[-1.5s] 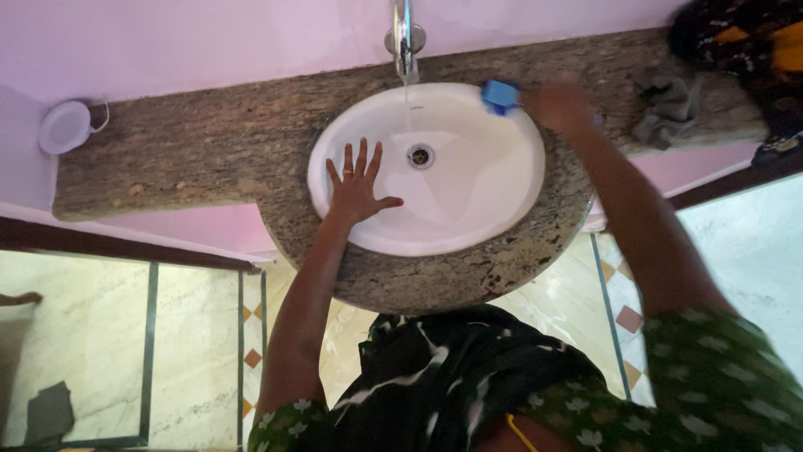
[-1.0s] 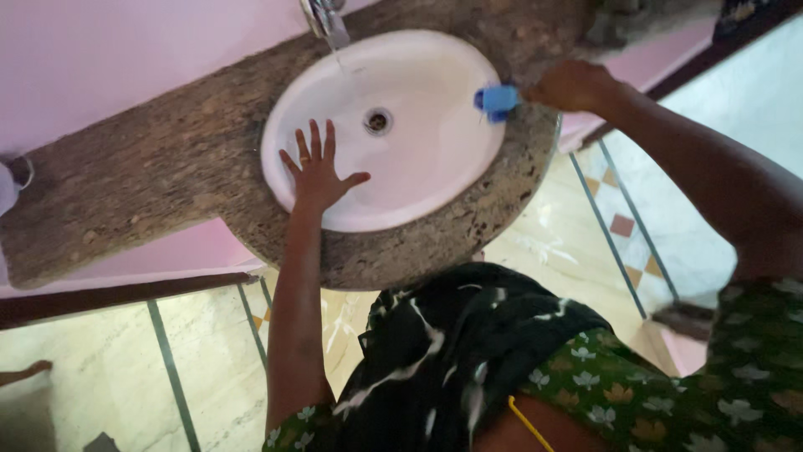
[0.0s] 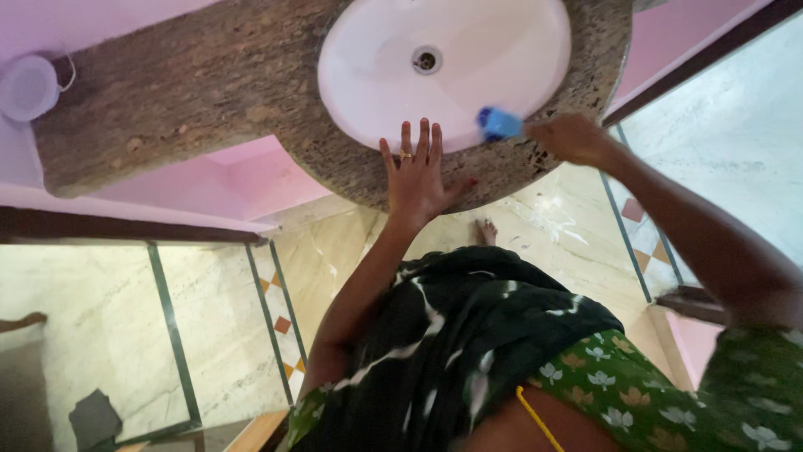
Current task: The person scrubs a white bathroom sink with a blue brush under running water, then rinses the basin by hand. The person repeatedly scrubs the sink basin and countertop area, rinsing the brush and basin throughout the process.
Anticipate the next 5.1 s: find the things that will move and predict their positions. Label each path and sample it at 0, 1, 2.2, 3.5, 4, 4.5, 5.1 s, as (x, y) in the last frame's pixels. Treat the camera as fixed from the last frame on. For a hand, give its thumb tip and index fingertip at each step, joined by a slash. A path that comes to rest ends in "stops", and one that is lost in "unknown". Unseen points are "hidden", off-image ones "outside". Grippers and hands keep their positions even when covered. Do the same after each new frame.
blue scrub brush: (509, 126) (501, 57) (424, 76) (479, 63) (498, 40) (500, 42) (458, 76)
left hand: (476, 182)/(434, 123) (381, 138)/(346, 120) (421, 122)/(405, 98) (383, 142)/(360, 121) (371, 138)/(349, 121) (383, 133)/(363, 114) (389, 126)/(367, 107)
right hand: (526, 129)/(545, 149) (518, 83)/(513, 66) (440, 113)/(433, 87) (475, 98)/(473, 77) (495, 90)/(492, 62) (494, 92)/(489, 68) (468, 100)/(465, 81)

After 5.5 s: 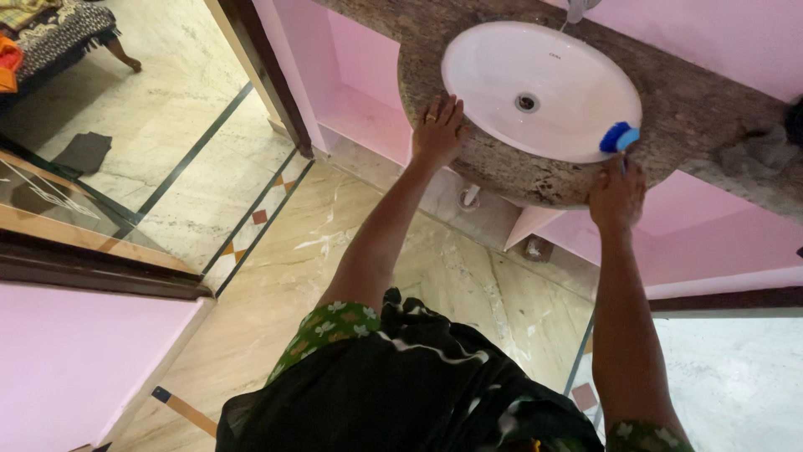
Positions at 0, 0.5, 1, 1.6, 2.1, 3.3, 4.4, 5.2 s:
blue scrub brush: (625, 142) (608, 139) (611, 138) (612, 140) (613, 134) (652, 176) (711, 111) (559, 171)
left hand: (472, 126)/(466, 100) (478, 128)/(472, 103) (471, 123)/(468, 98) (471, 118)/(460, 92) (474, 115)/(466, 90) (456, 128)/(458, 94) (499, 40)/(494, 7) (477, 174)/(481, 145)
right hand: (593, 170)/(607, 150) (570, 175)/(586, 154) (582, 166)/(596, 146) (583, 172)/(594, 157) (583, 164)/(596, 145) (631, 217)/(644, 196) (682, 141)/(691, 131) (544, 209)/(563, 187)

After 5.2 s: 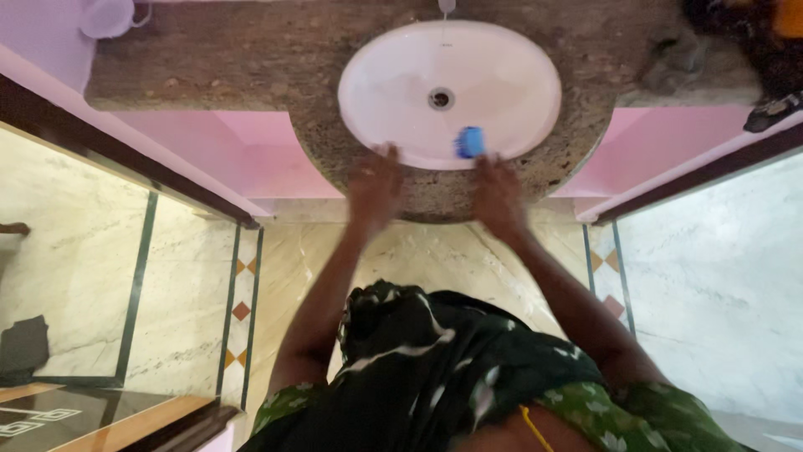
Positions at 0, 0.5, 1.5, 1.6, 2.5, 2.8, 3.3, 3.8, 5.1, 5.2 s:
blue scrub brush: (473, 146) (450, 153) (488, 147) (439, 157) (430, 173) (435, 154) outside (551, 31) stops
left hand: (405, 181)/(394, 154) (437, 193)/(431, 160) (376, 149)/(353, 122) (393, 151)/(374, 124) (400, 173)/(385, 146) (356, 140)/(329, 114) (345, 89)/(319, 62) (346, 58)/(331, 34) (427, 174)/(416, 142) (412, 201)/(401, 168)
right hand: (479, 183)/(485, 156) (455, 190)/(452, 163) (505, 150)/(505, 138) (461, 165)/(461, 156) (450, 197)/(445, 168) (473, 175)/(464, 149) (577, 54)/(571, 28) (547, 86)/(542, 60) (444, 184)/(453, 150) (464, 205)/(476, 168)

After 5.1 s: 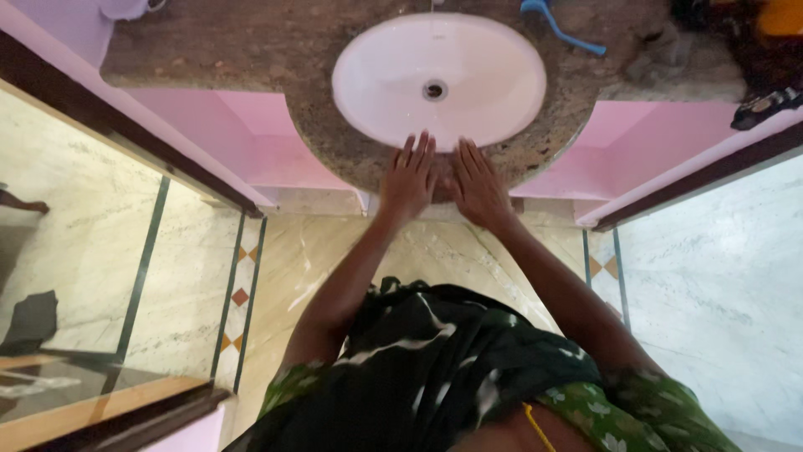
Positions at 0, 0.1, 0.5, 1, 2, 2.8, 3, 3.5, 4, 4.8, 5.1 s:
left hand: (436, 169)/(427, 136) (420, 195)/(411, 161) (410, 120)/(387, 92) (371, 113)/(346, 86) (429, 170)/(419, 143) (367, 145)/(353, 121) (372, 118)/(351, 92) (373, 128)/(352, 101) (415, 177)/(411, 144) (366, 126)/(354, 99) (410, 182)/(400, 148)
right hand: (452, 180)/(463, 146) (471, 201)/(485, 165) (461, 144)/(476, 117) (544, 123)/(563, 98) (462, 173)/(473, 144) (520, 162)/(540, 134) (507, 118)/(530, 93) (545, 131)/(560, 105) (494, 178)/(492, 152) (554, 155)/(563, 130) (438, 208)/(449, 173)

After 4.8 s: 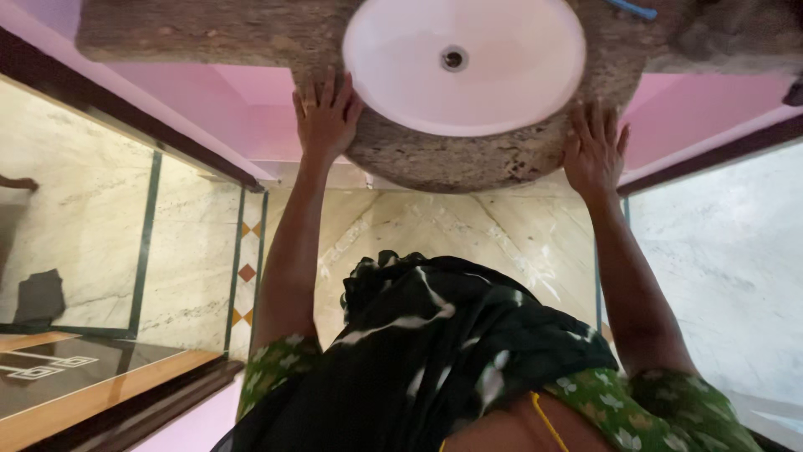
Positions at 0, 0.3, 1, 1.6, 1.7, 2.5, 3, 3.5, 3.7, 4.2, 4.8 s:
left hand: (366, 107)/(353, 78) (413, 166)/(402, 129) (438, 148)/(441, 116) (461, 165)/(472, 135) (459, 162)/(470, 132) (385, 121)/(399, 90) (372, 151)/(386, 124) (373, 93)/(381, 61) (369, 145)/(389, 122) (389, 136)/(408, 115) (390, 166)/(409, 137)
right hand: (564, 136)/(573, 109) (442, 193)/(453, 156) (453, 169)/(466, 141) (516, 172)/(544, 154) (513, 171)/(542, 154) (449, 161)/(481, 150) (392, 182)/(408, 170) (363, 117)/(391, 98) (401, 173)/(429, 157) (392, 154)/(408, 133) (414, 174)/(429, 154)

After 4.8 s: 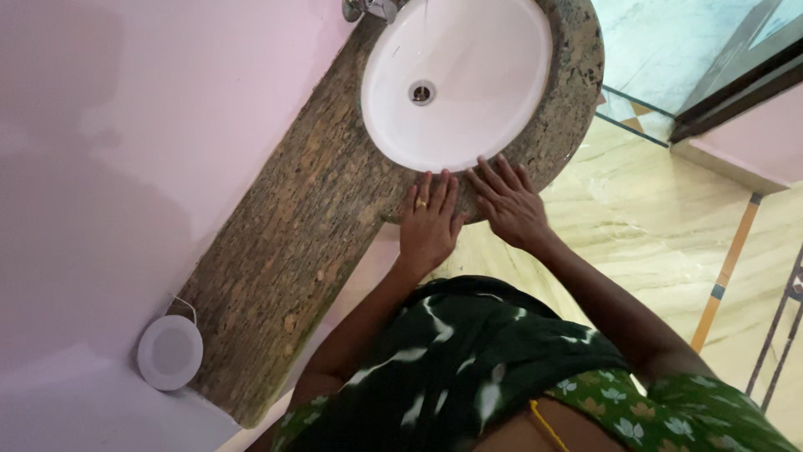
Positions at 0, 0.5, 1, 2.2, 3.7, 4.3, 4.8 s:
left hand: (464, 214)/(452, 177) (515, 181)/(490, 145) (558, 122)/(510, 99) (541, 126)/(521, 96) (588, 54)/(561, 21) (572, 126)/(534, 105) (496, 149)/(472, 131)
right hand: (485, 197)/(477, 168) (505, 150)/(493, 119) (605, 54)/(588, 16) (615, 49)/(593, 20) (579, 17)/outside (555, 108)/(524, 89) (504, 145)/(478, 125)

